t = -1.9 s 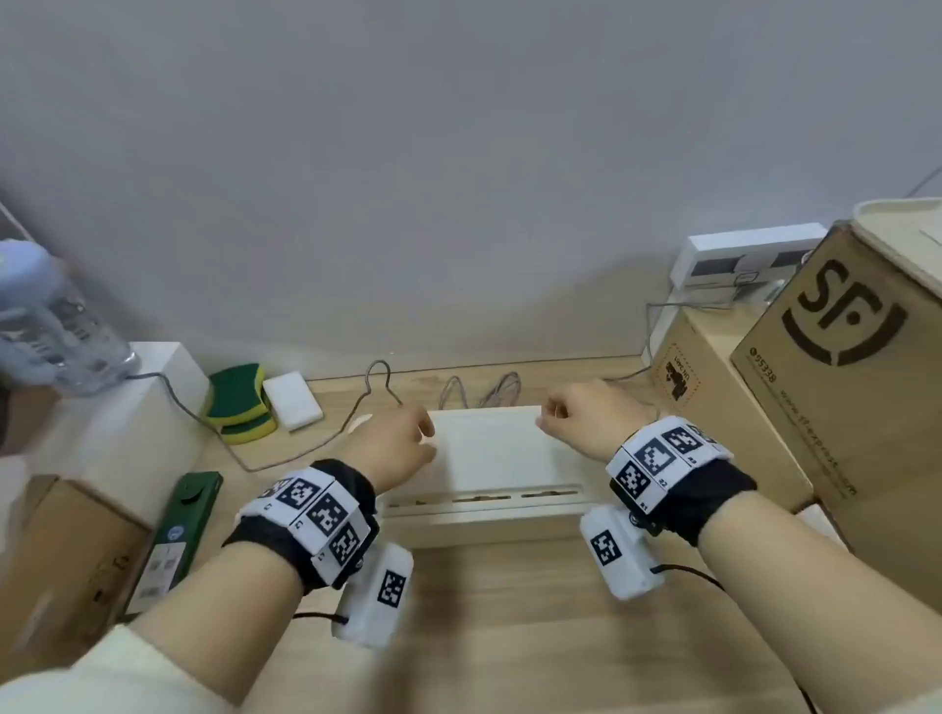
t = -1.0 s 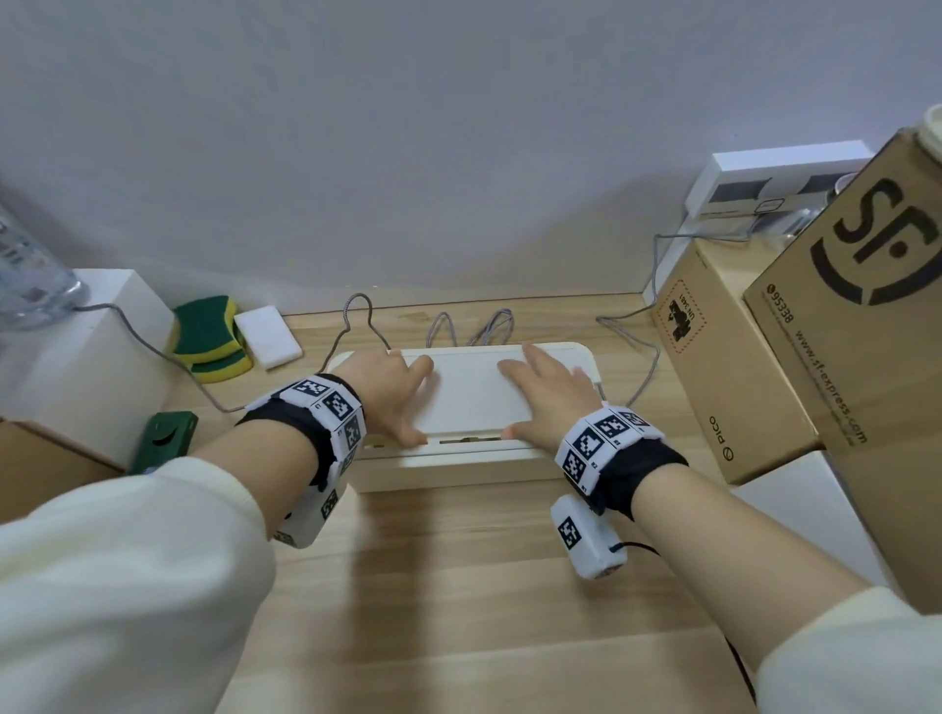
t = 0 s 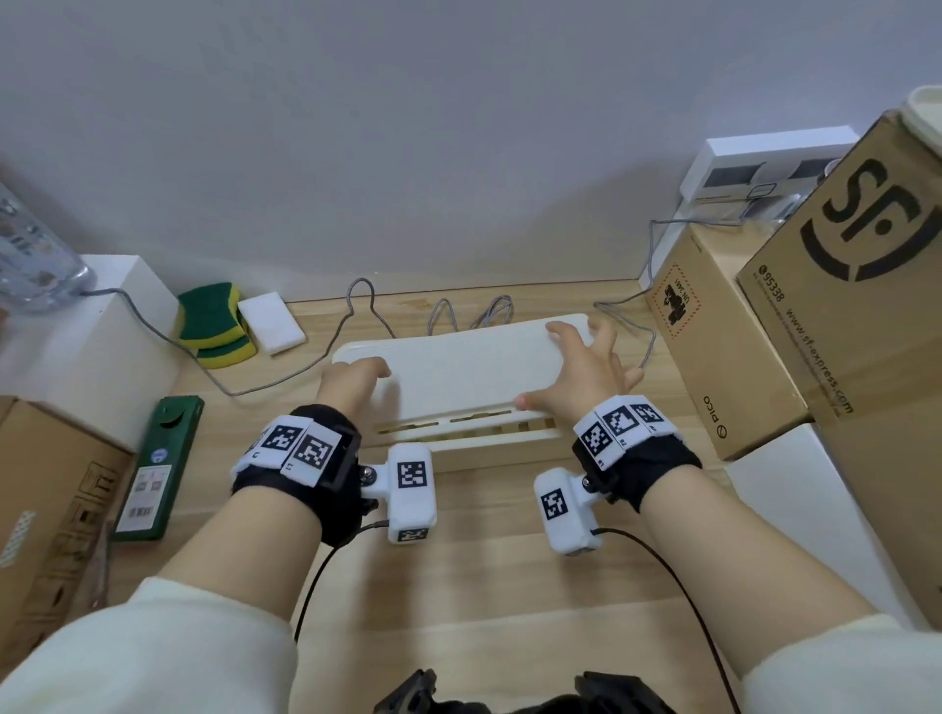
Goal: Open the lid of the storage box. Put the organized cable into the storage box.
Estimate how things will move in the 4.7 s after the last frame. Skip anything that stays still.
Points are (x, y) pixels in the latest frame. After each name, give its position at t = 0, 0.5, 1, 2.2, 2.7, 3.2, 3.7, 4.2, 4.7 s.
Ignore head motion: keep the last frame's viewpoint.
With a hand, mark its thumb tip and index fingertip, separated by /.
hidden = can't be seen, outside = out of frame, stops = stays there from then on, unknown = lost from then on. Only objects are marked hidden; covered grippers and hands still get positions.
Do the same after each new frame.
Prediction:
white storage box lid: (462, 375) (475, 341) (518, 441) (488, 548) stops
cream slotted storage box: (468, 446) (468, 446) (468, 446) (470, 396) (447, 376) stops
gray braided cable: (468, 312) (468, 312) (468, 312) (468, 312) (468, 312) (386, 273) (343, 218) (367, 217) (376, 204)
left hand: (388, 368)/(359, 370) (348, 356)/(357, 363) (320, 440)/(318, 439) (358, 396)/(324, 358) (358, 282)/(330, 250) (364, 227)/(378, 237) (368, 208)/(383, 223) (388, 212)/(388, 219) (382, 193)/(393, 218)
right hand: (513, 399)/(547, 330) (585, 306)/(599, 272) (739, 424)/(668, 403) (566, 338)/(561, 320) (459, 274)/(453, 259) (390, 300)/(390, 270) (364, 262)/(362, 280) (390, 269)/(396, 252) (404, 262)/(410, 256)

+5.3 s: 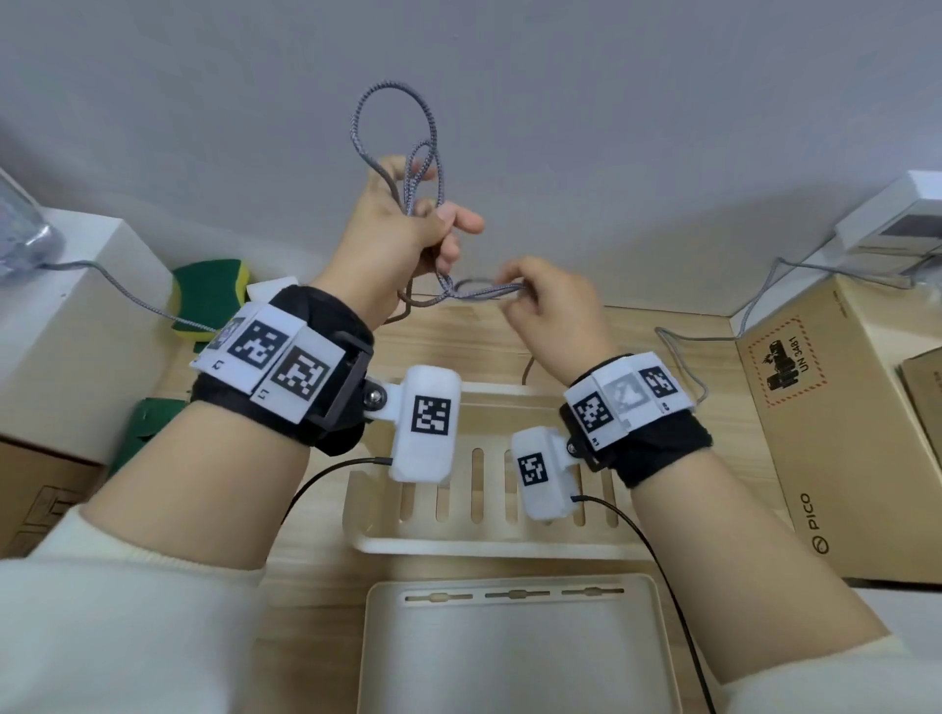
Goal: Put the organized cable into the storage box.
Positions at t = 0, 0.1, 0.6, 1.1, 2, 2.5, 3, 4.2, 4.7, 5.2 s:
gray braided cable: (419, 206) (441, 214) (512, 235) (459, 205) (483, 209) (477, 217) (489, 204) (515, 254) (469, 224) (471, 223)
left hand: (444, 213)/(439, 179) (470, 213)/(469, 185) (544, 238)/(504, 276) (475, 151)/(489, 196) (513, 195)/(517, 229) (512, 239)/(500, 218) (532, 188)/(530, 216) (558, 247)/(574, 266) (509, 195)/(515, 195) (500, 165)/(486, 178)
right hand: (506, 299)/(490, 284) (518, 286)/(515, 270) (547, 229)/(533, 249) (481, 294)/(481, 257) (517, 311)/(506, 304) (509, 313)/(492, 334) (523, 339)/(504, 353) (567, 261)/(555, 228) (518, 310)/(542, 283) (615, 243)/(628, 224)

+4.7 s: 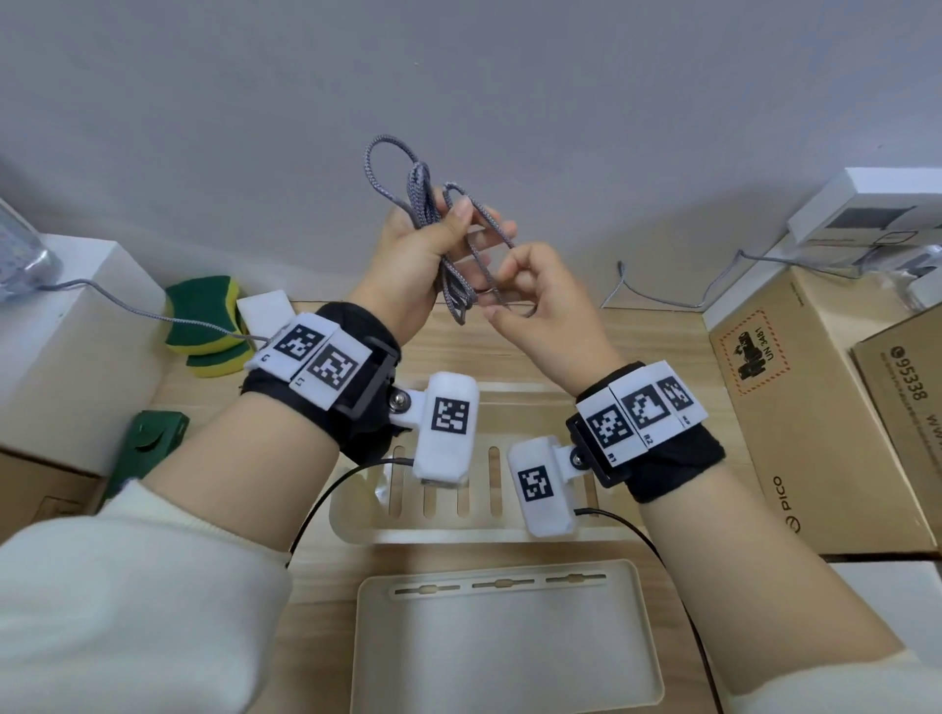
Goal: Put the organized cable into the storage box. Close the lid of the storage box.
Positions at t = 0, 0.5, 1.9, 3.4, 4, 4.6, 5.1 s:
gray braided cable: (439, 233) (439, 231) (479, 260) (525, 360) (507, 376) (483, 377) (483, 377)
left hand: (470, 204)/(476, 204) (459, 178)/(445, 190) (516, 234)/(515, 233) (524, 370)/(527, 364) (491, 400)/(495, 335) (386, 427)/(396, 410) (363, 628)/(366, 653)
right hand: (484, 309)/(502, 283) (565, 244)/(573, 227) (543, 306)/(556, 264) (633, 346)/(639, 326) (632, 344)/(633, 345) (659, 445)/(656, 426) (629, 625)/(624, 640)

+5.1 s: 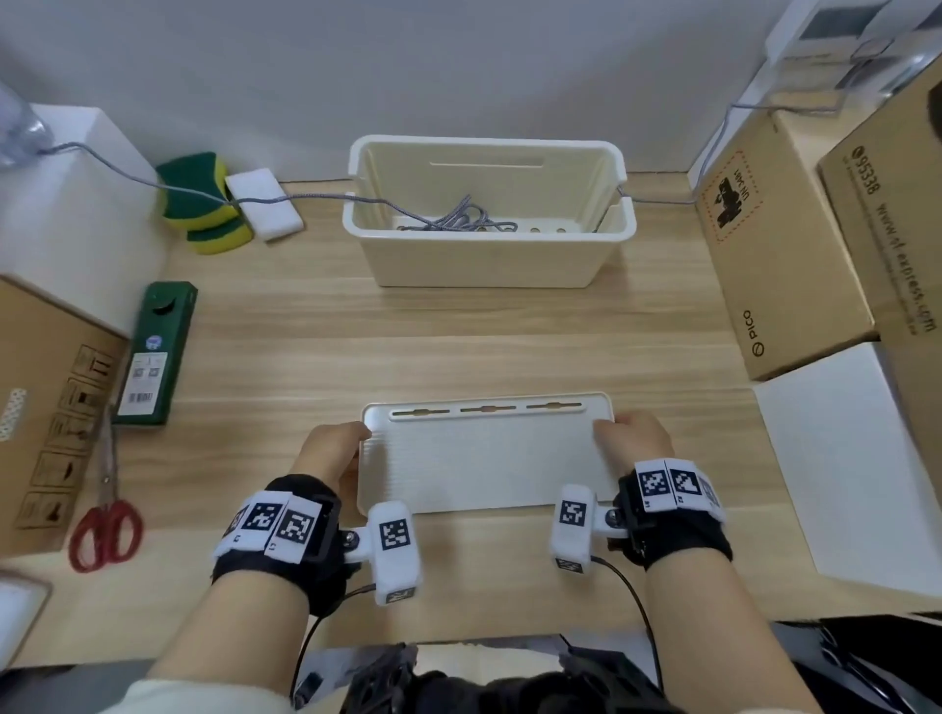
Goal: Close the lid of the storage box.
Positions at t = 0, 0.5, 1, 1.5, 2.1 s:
white storage box lid: (487, 453) (524, 267) (502, 156) (490, 188) (490, 199)
gray braided cable: (461, 218) (461, 218) (461, 218) (461, 218) (251, 185)
left hand: (369, 438)/(372, 454) (318, 244)/(339, 238) (349, 169)/(329, 134) (367, 193)/(349, 158) (331, 199)/(338, 177)
right hand: (600, 429)/(598, 447) (756, 235)/(687, 251) (639, 171)/(667, 129) (593, 198)/(612, 172) (598, 202)/(607, 178)

